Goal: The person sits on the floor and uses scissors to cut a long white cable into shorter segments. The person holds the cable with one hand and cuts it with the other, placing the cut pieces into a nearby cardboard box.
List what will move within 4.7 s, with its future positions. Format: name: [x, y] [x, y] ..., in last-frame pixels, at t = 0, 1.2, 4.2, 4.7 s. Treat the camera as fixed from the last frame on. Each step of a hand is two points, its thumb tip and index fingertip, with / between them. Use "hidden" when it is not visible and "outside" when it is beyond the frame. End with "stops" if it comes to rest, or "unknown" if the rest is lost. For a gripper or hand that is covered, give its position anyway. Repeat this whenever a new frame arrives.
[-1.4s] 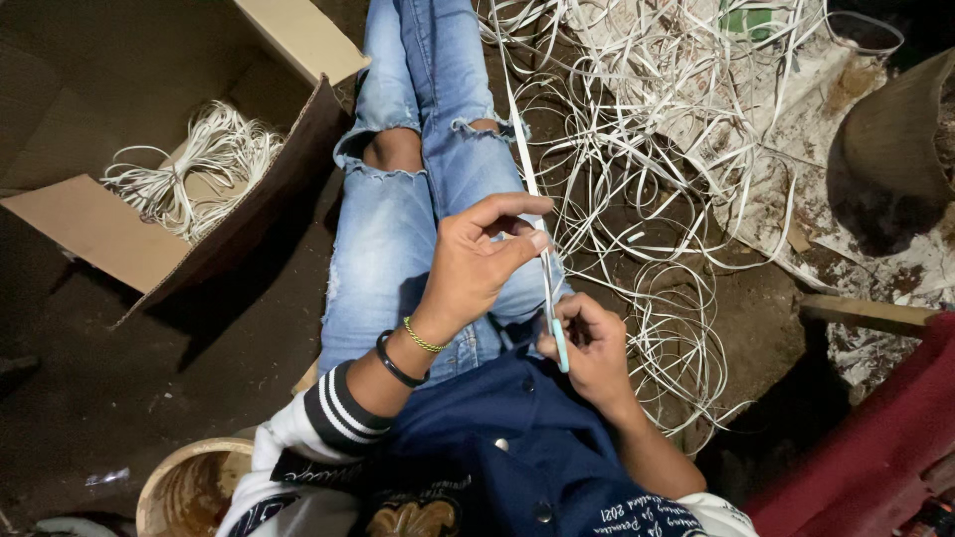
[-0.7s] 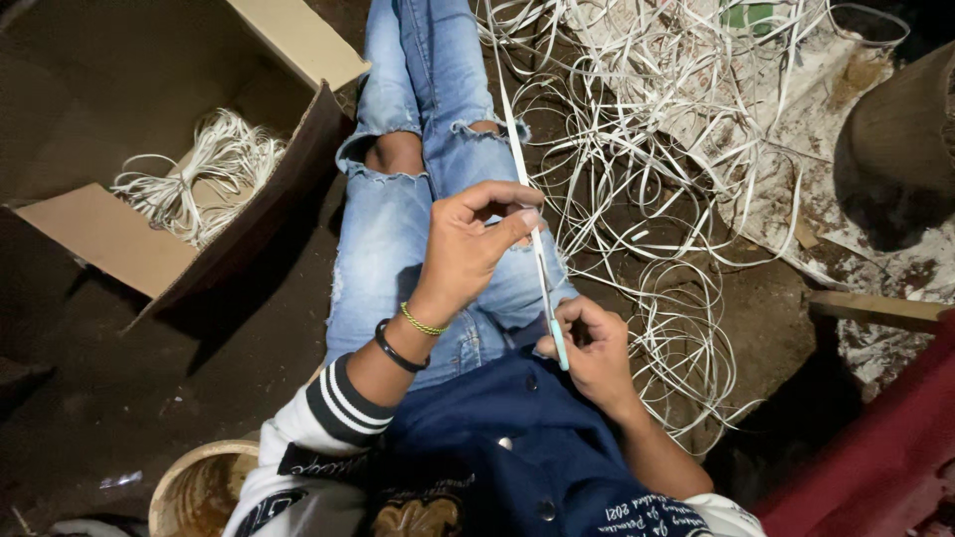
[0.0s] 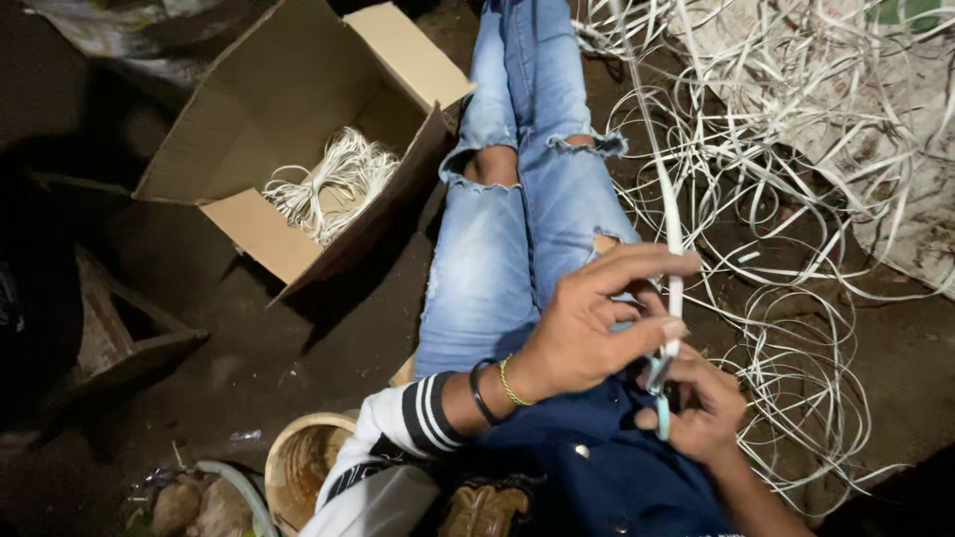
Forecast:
light blue-handled scissors: [661, 391] [670, 384] [720, 319] [715, 328]
long flat white cable: [673, 246] [607, 188] [629, 106] [631, 129]
left hand: [669, 329]/[685, 267] [622, 250]/[624, 201] outside outside
right hand: [638, 413]/[657, 372] [649, 401]/[660, 367] [703, 310]/[729, 309] [693, 314]/[718, 311]

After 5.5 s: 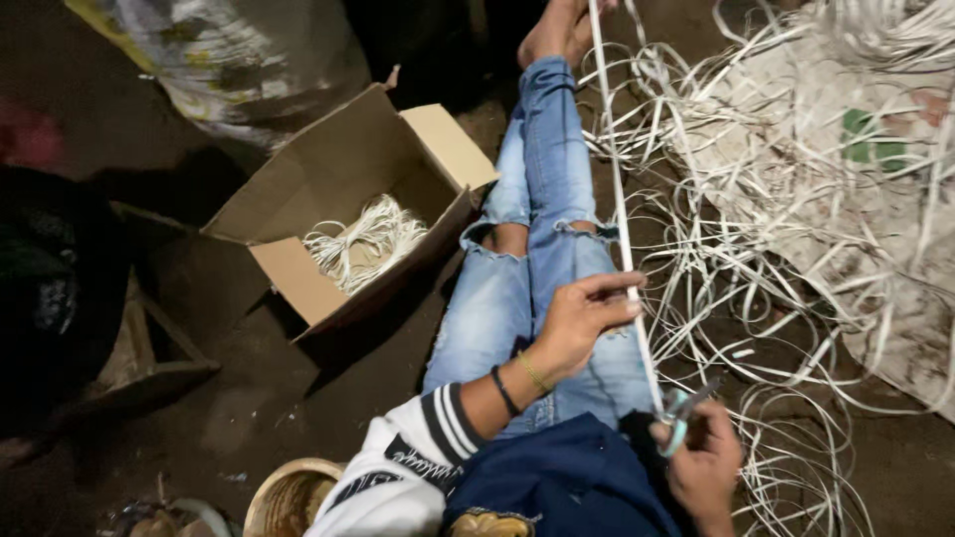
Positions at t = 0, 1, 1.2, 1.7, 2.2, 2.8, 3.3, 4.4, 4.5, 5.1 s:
light blue-handled scissors: [683, 412] [674, 393] [663, 391] [684, 427] [719, 437] [659, 446] [658, 447] [667, 445] [668, 445] [684, 454]
long flat white cable: [627, 261] [652, 303] [647, 296] [637, 296] [663, 313] [660, 307] [663, 314] [692, 315] [694, 314] [714, 314]
left hand: [637, 306]/[644, 277] [661, 372]/[667, 328] [661, 375]/[665, 327] [659, 349]/[661, 322] [666, 367]/[670, 338] [665, 362]/[669, 332] [667, 365]/[675, 340] [690, 366]/[704, 339] [693, 366]/[708, 340] [710, 371]/[729, 339]
right hand: [656, 430]/[679, 411] [654, 412]/[666, 391] [654, 409]/[661, 390] [668, 431]/[680, 414] [694, 450]/[713, 433] [649, 476]/[657, 464] [649, 473]/[652, 460] [650, 466]/[658, 440] [652, 467]/[661, 440] [665, 477]/[678, 452]

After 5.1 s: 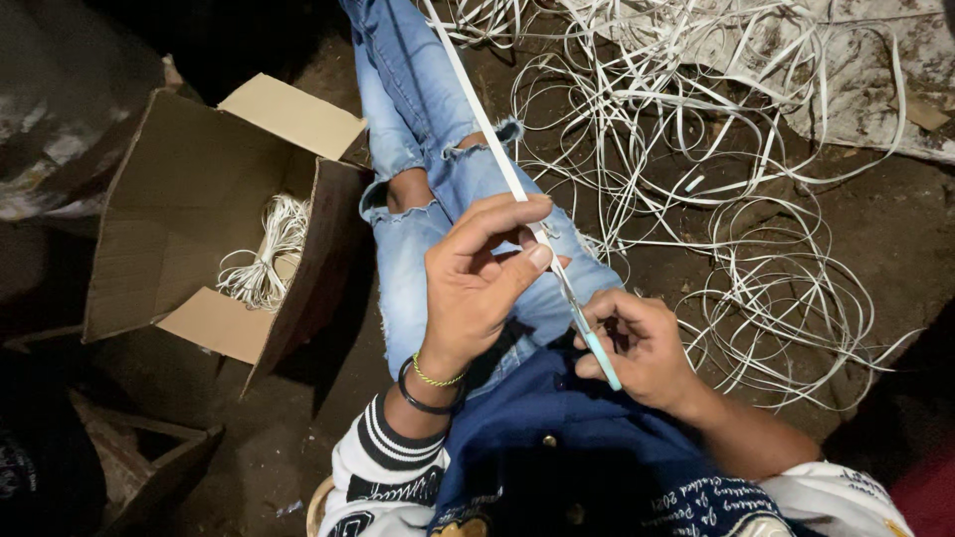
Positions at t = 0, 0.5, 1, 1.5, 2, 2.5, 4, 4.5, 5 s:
long flat white cable: [518, 192] [515, 195] [514, 195] [508, 192] [513, 181] [515, 197] [518, 213] stops
left hand: [544, 256]/[544, 212] [542, 260]/[542, 216] [541, 261]/[540, 216] [536, 260]/[535, 216] [538, 249]/[533, 206] [534, 237]/[536, 214] [544, 272]/[542, 229] [542, 271]/[543, 229] [536, 266]/[536, 228]
right hand: [574, 367]/[583, 331] [572, 374]/[583, 339] [570, 370]/[584, 340] [580, 339]/[585, 339] [563, 357]/[579, 334] [564, 354]/[563, 321] [580, 386]/[584, 349] [581, 383]/[585, 346] [577, 378]/[587, 350]

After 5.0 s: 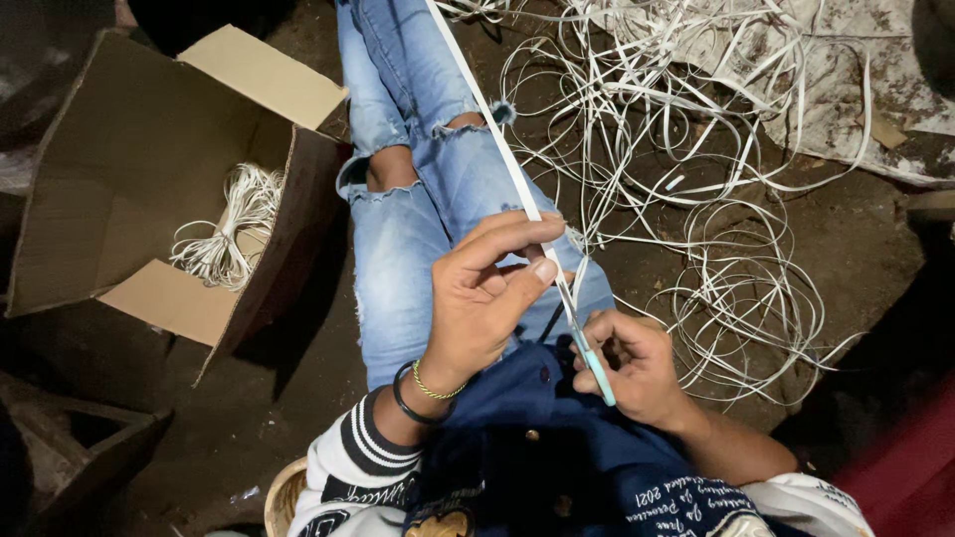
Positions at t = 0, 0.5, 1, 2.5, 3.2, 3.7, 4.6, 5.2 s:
light blue-handled scissors: [585, 348] [579, 343] [580, 341] [575, 330] stops
long flat white cable: [530, 206] [519, 191] [523, 191] [517, 193] [513, 193] [512, 185] [527, 201] [515, 179]
left hand: [549, 269]/[554, 229] [542, 256]/[542, 214] [546, 260]/[544, 209] [539, 248]/[538, 212] [531, 240]/[536, 214] [538, 240]/[533, 200] [542, 250]/[544, 220] [544, 243]/[538, 194]
right hand: [571, 382]/[580, 353] [566, 366]/[577, 349] [566, 374]/[574, 342] [569, 342]/[575, 340] [562, 344]/[572, 334] [561, 346]/[569, 329] [569, 355]/[580, 341] [564, 353]/[574, 331]

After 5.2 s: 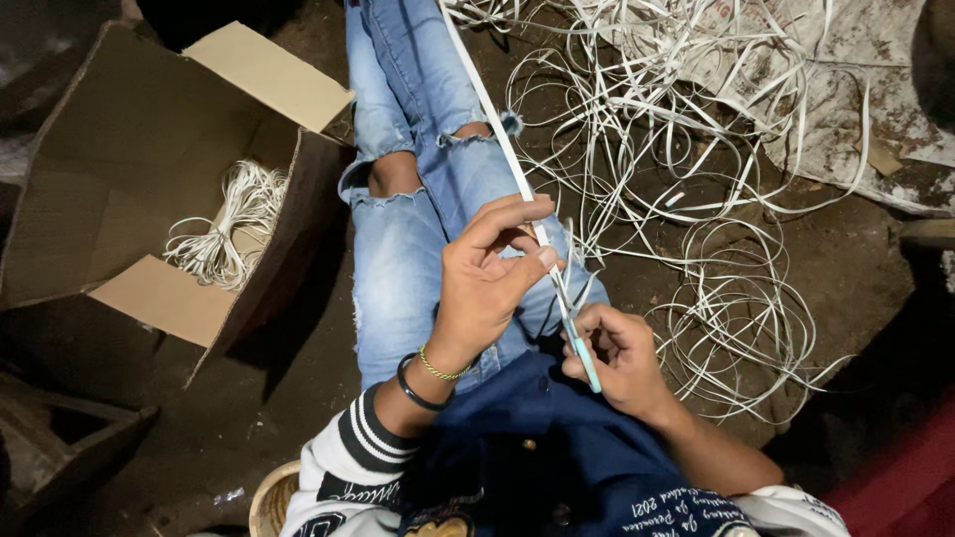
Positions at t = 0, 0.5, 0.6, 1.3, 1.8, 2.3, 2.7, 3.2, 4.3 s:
left hand: [551, 255]/[548, 206] [547, 254]/[541, 205] [538, 241]/[539, 207] [548, 252]/[550, 219] [554, 258]/[556, 226] [543, 245]/[542, 207] [547, 251]/[546, 211] [552, 257]/[551, 219] [550, 252]/[545, 203]

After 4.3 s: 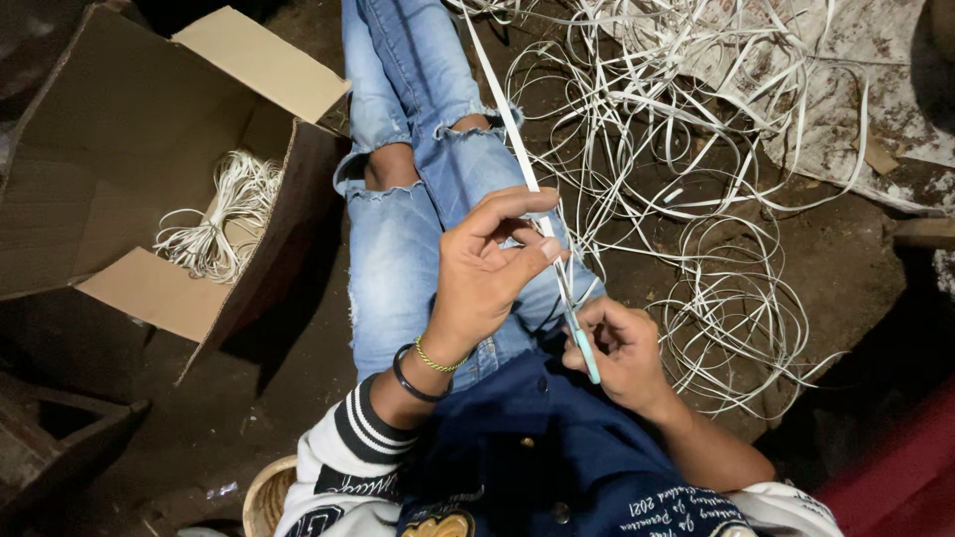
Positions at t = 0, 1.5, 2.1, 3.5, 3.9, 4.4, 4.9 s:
light blue-handled scissors: [577, 330] [576, 324] [571, 315] [607, 278] [627, 278] [645, 280] [676, 298]
long flat white cable: [531, 180] [521, 170] [521, 169] [492, 76] [490, 69] [516, 15] [534, 48]
left hand: [553, 248]/[548, 198] [542, 228]/[540, 188] [547, 233]/[542, 185] [469, 14]/outside outside outside unknown
right hand: [563, 354]/[572, 333] [560, 345]/[571, 329] [557, 338]/[572, 323] [587, 299]/[594, 273] [605, 296]/[619, 278] [623, 297]/[638, 282] [656, 311]/[665, 309]

